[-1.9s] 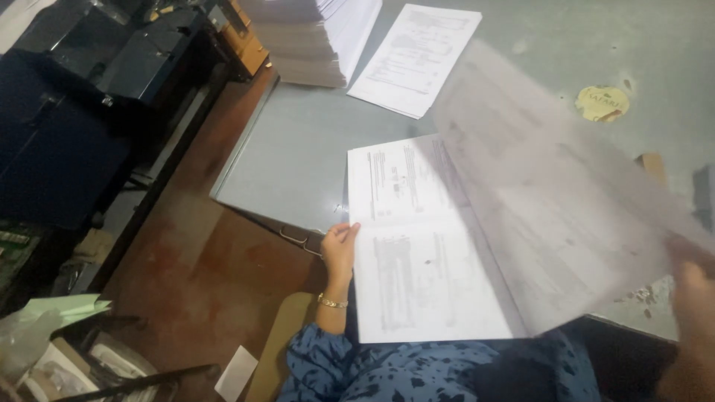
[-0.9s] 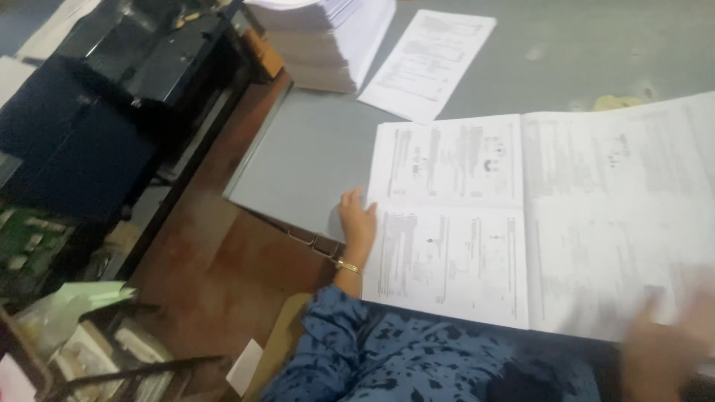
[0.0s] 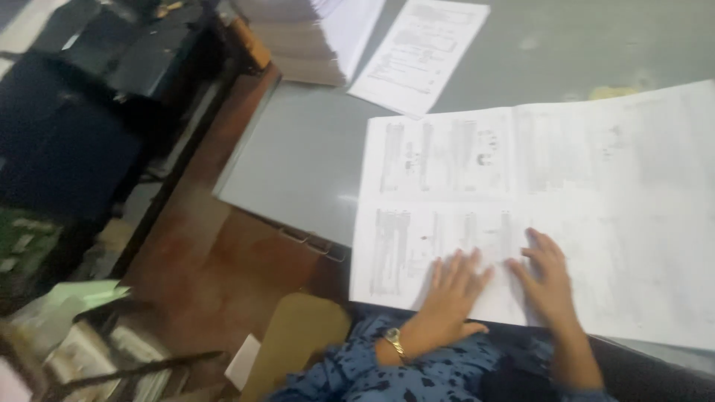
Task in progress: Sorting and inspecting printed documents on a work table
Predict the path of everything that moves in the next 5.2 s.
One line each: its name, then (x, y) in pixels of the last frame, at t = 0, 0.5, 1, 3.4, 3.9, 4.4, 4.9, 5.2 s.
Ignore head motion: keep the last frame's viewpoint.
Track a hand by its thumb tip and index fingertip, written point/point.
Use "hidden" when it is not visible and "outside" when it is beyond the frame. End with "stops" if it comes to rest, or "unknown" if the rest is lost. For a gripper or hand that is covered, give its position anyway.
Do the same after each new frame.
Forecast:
folded set of printed sheets: (581, 214) (568, 217) (565, 221) (529, 230) (484, 240) (485, 252) (485, 248) (475, 243)
folded set of printed sheets: (440, 210) (439, 210) (434, 214) (302, 168) stops
left hand: (485, 332)/(493, 267) (481, 317)/(480, 271) (405, 291)/(442, 266) (392, 277)/(392, 272) (382, 270)/(391, 278) (395, 268)/(399, 267) (405, 274)/(408, 268) (382, 254)/(402, 258)
right hand: (511, 263)/(518, 253) (520, 261)/(512, 260) (524, 259)/(512, 254) (619, 287)/(626, 301) (506, 333)/(499, 296) (561, 324)/(561, 293) (570, 322)/(564, 275) (563, 281)/(552, 266)

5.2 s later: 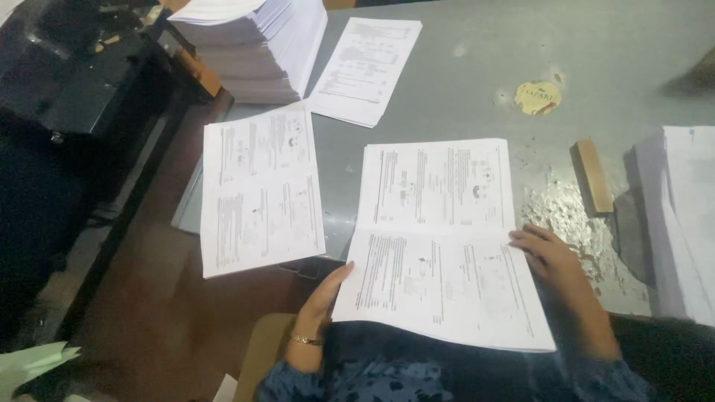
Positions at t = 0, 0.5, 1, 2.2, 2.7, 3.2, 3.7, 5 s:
folded set of printed sheets: (438, 237) (439, 195) (420, 202) (404, 183) (407, 181) (411, 180) (412, 178) (411, 185)
left hand: (352, 261)/(373, 262) (459, 285)/(466, 265) (463, 277)/(465, 248) (446, 285)/(433, 248) (438, 283)/(432, 252) (396, 227)/(374, 208) (413, 217)/(400, 191) (434, 273)/(439, 251)
right hand: (520, 259)/(509, 247) (523, 237)/(555, 207) (480, 288)/(475, 270) (480, 218)/(474, 199) (440, 235)/(447, 209) (436, 238)/(447, 211) (443, 235)/(447, 208) (449, 236)/(453, 235)

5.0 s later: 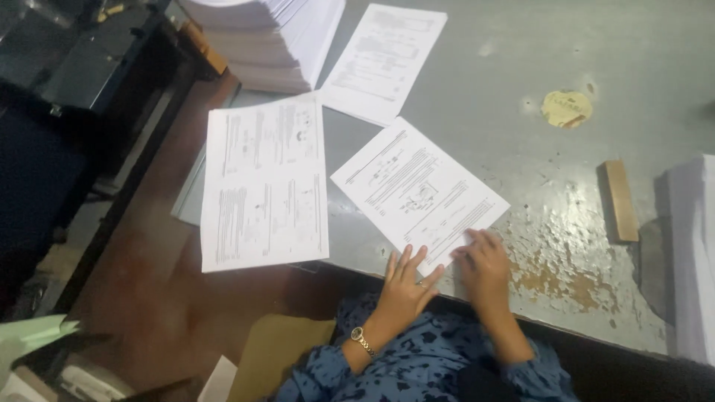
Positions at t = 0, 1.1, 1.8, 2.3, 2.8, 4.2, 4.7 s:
folded set of printed sheets: (419, 194) (413, 197) (437, 257) (474, 255) (476, 259) hidden hidden
left hand: (437, 290)/(444, 268) (439, 295)/(440, 275) (404, 314)/(413, 323) (383, 224)/(374, 220) (389, 230)/(387, 220) (376, 234)/(382, 228) (327, 255)/(296, 217)
right hand: (456, 251)/(460, 250) (493, 218)/(493, 218) (568, 304)/(560, 301) (548, 345)/(509, 317) (509, 326)/(500, 317) unknown

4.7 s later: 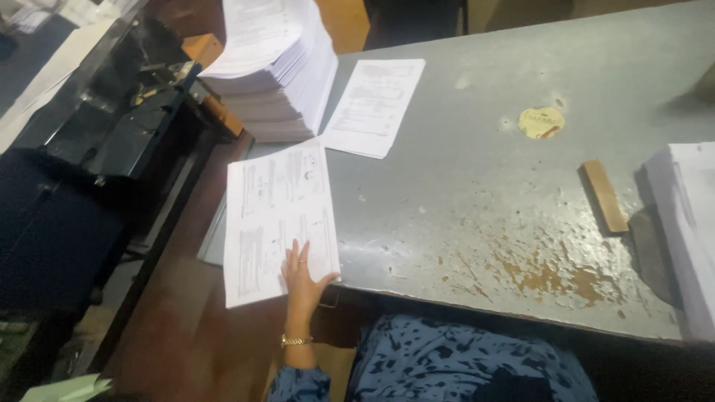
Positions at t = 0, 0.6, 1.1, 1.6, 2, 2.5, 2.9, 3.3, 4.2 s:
folded set of printed sheets: (281, 221) (332, 242) (390, 262) (402, 260) (407, 259) (457, 251) (473, 245) stops
left hand: (340, 277)/(309, 244) (376, 305)/(385, 284) (440, 365)/(442, 331) (372, 310)/(372, 299) (337, 305)/(340, 303) (383, 284)/(387, 279) (393, 281)/(399, 282) (398, 295)/(398, 280) (418, 282)/(403, 249)

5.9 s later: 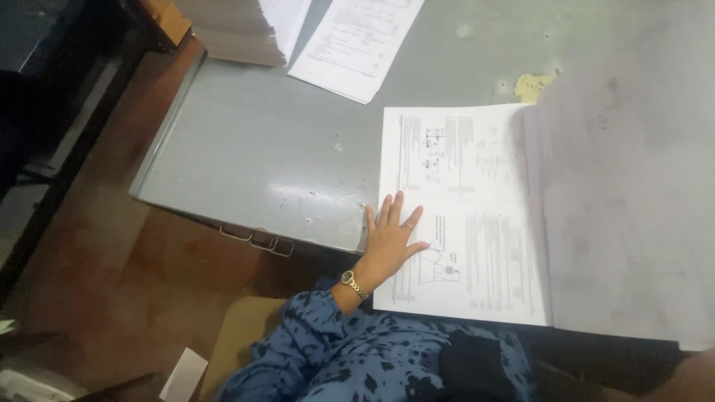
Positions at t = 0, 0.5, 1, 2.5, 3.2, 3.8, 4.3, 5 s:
folded set of printed sheets: (525, 214) (555, 212) (553, 208) (464, 217) (464, 215) (465, 220) (464, 226) (448, 205)
left hand: (427, 245)/(419, 207) (443, 230)/(433, 197) (529, 240)/(550, 210) (389, 206)/(393, 196) (382, 206)/(385, 184) (382, 205)/(389, 194) (383, 194)/(386, 199) (375, 198)/(371, 198)

